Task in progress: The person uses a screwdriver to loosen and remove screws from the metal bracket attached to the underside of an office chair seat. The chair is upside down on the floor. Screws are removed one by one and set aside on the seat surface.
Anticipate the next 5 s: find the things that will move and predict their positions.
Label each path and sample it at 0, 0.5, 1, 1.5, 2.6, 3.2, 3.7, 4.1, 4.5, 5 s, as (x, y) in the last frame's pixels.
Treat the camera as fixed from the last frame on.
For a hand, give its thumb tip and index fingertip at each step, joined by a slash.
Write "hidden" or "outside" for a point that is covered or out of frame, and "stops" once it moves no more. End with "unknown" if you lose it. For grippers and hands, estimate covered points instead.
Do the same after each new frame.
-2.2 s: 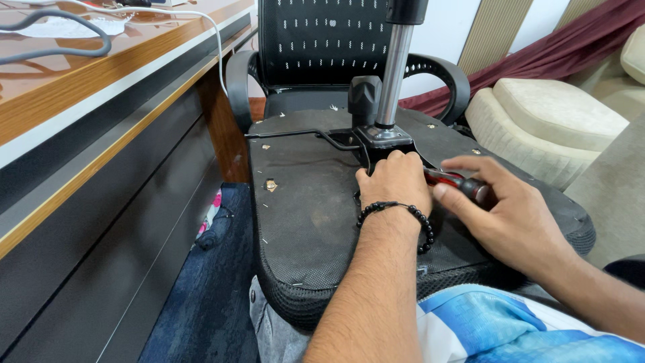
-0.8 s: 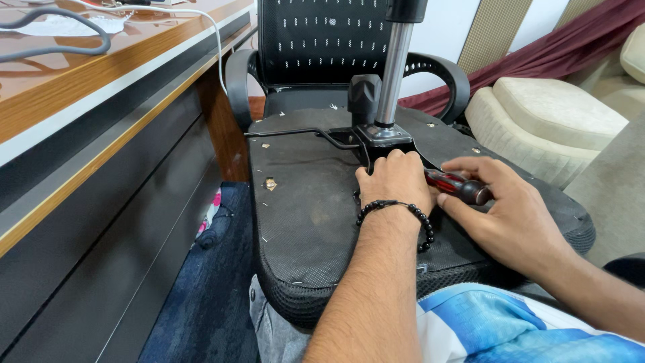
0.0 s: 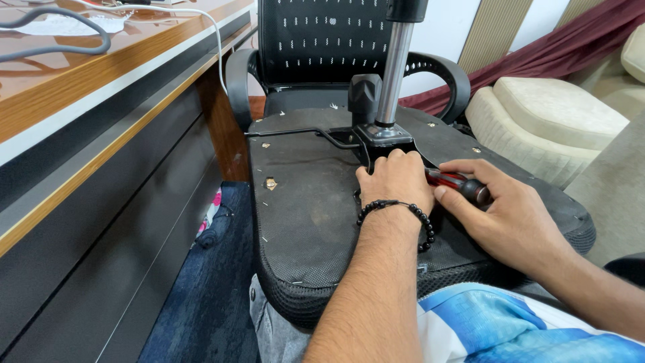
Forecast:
red and black screwdriver: (450, 182) (451, 183) (450, 184) (453, 184) (455, 183) (456, 182) (437, 176) (450, 176) (440, 181) (489, 156)
left hand: (432, 189)/(413, 168) (434, 191)/(413, 167) (437, 194)/(412, 170) (436, 190)/(413, 171) (440, 190)/(415, 170) (440, 189)/(414, 174) (436, 192)/(415, 172) (450, 193)/(415, 174) (438, 196)/(411, 170) (459, 188)/(401, 153)
right hand: (440, 193)/(446, 168) (440, 193)/(434, 169) (445, 198)/(443, 169) (443, 189)/(442, 173) (445, 182)/(453, 178) (444, 185)/(453, 182) (448, 176)/(453, 172) (456, 186)/(456, 171) (454, 167)/(448, 178) (525, 158)/(544, 135)

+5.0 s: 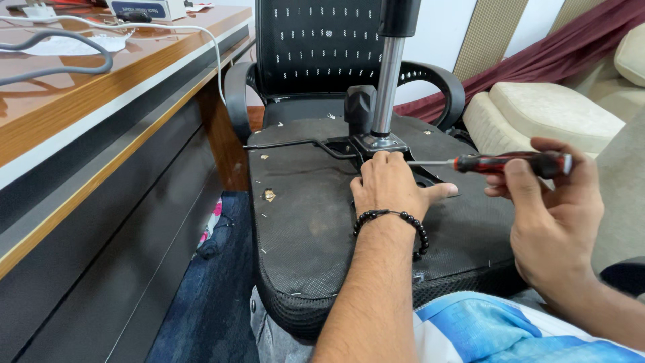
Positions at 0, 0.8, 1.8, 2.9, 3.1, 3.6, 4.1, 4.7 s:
red and black screwdriver: (484, 163) (494, 173) (449, 163) (437, 139) (441, 133) (433, 143) (443, 157) (446, 159)
left hand: (455, 194)/(398, 160) (419, 199)/(390, 173) (395, 182)/(394, 181) (397, 179)/(396, 173) (393, 178)/(393, 181) (401, 179)/(395, 174) (404, 186)/(399, 185) (406, 185)/(397, 181)
right hand: (518, 165)/(537, 142) (537, 165)/(554, 143) (434, 166)/(428, 167) (415, 155)/(426, 133) (428, 137)/(427, 129) (451, 128)/(450, 124) (461, 125)/(442, 140) (468, 128)/(452, 133)

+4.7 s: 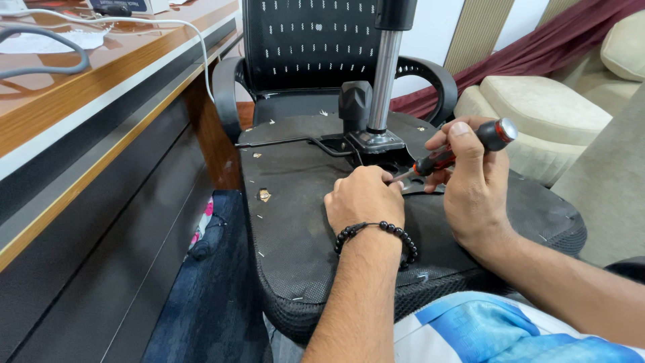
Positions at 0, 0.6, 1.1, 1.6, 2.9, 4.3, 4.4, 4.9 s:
red and black screwdriver: (440, 158) (430, 162) (433, 160) (430, 143) (428, 140) (438, 169) (430, 177) (443, 158)
right hand: (462, 127)/(446, 132) (444, 136)/(455, 136) (443, 131)/(452, 135) (418, 150)/(436, 139) (453, 145)/(455, 115) (442, 163)/(433, 158) (441, 160)/(427, 166) (451, 127)/(443, 153)

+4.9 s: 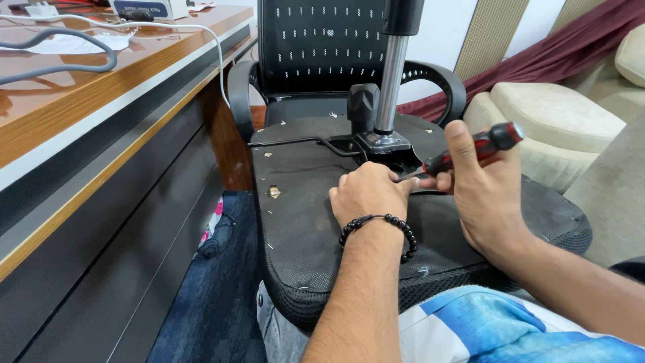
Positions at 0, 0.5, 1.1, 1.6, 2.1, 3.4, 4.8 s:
red and black screwdriver: (448, 158) (435, 147) (433, 156) (428, 142) (455, 150) (495, 140) (464, 169)
left hand: (417, 185)/(395, 184) (411, 179)/(394, 183) (408, 182)/(393, 185) (407, 177)/(394, 182) (415, 181)/(400, 182) (411, 190)/(391, 178) (439, 182)/(436, 181)
right hand: (456, 128)/(449, 154) (445, 144)/(434, 137) (443, 162)/(428, 151) (434, 151)/(435, 137) (445, 134)/(445, 141) (500, 120)/(518, 113) (511, 154)/(497, 149)

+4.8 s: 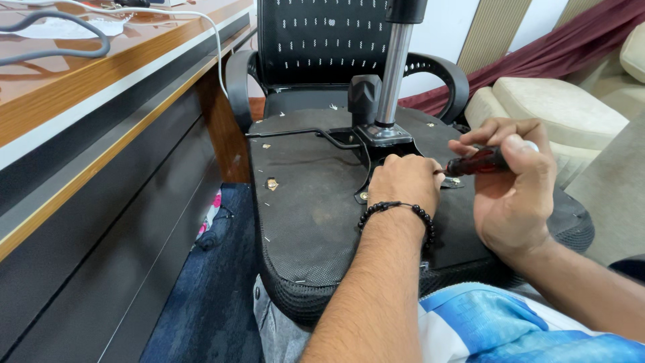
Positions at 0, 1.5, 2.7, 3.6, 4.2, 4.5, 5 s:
red and black screwdriver: (469, 163) (465, 130) (467, 127) (466, 124) stops
left hand: (442, 177)/(438, 176) (432, 175)/(440, 156) (436, 170)/(430, 161) (434, 160)/(437, 158) (433, 165)/(431, 162) (431, 164)/(430, 163) (436, 162)/(436, 156)
right hand: (518, 147)/(503, 143) (497, 121)/(486, 109) (457, 131)/(458, 117) (454, 134)/(467, 124) (462, 128)/(475, 123) (473, 126)/(466, 117) (458, 130)/(469, 126)

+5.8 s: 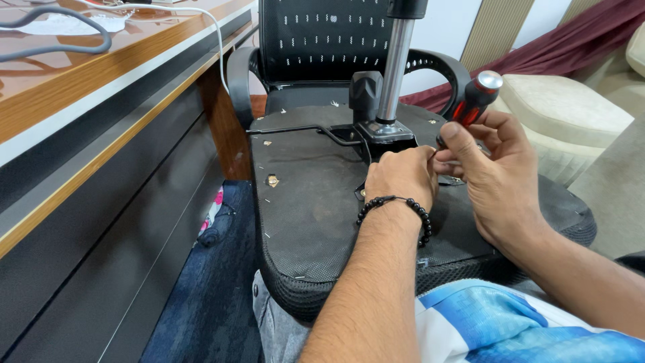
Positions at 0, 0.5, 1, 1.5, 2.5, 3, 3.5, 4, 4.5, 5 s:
red and black screwdriver: (462, 117) (459, 118) (457, 119) (455, 118) (459, 119) (460, 121) (458, 129) (468, 124) (473, 129) (481, 125)
left hand: (434, 163)/(432, 157) (430, 161)/(437, 155) (435, 152)/(433, 152) (434, 152)/(431, 153) (429, 163)/(438, 145) (435, 162)/(433, 150) (436, 162)/(432, 156) (437, 174)/(446, 151) (448, 158)/(443, 151) (450, 157)/(443, 156)
right hand: (454, 129)/(463, 118) (465, 121)/(464, 114) (479, 118)/(465, 113) (473, 121)/(456, 118) (487, 115)/(458, 120) (471, 120)/(456, 109) (456, 130)/(466, 117) (495, 120)/(490, 101) (482, 116)/(508, 106) (470, 121)/(501, 105)

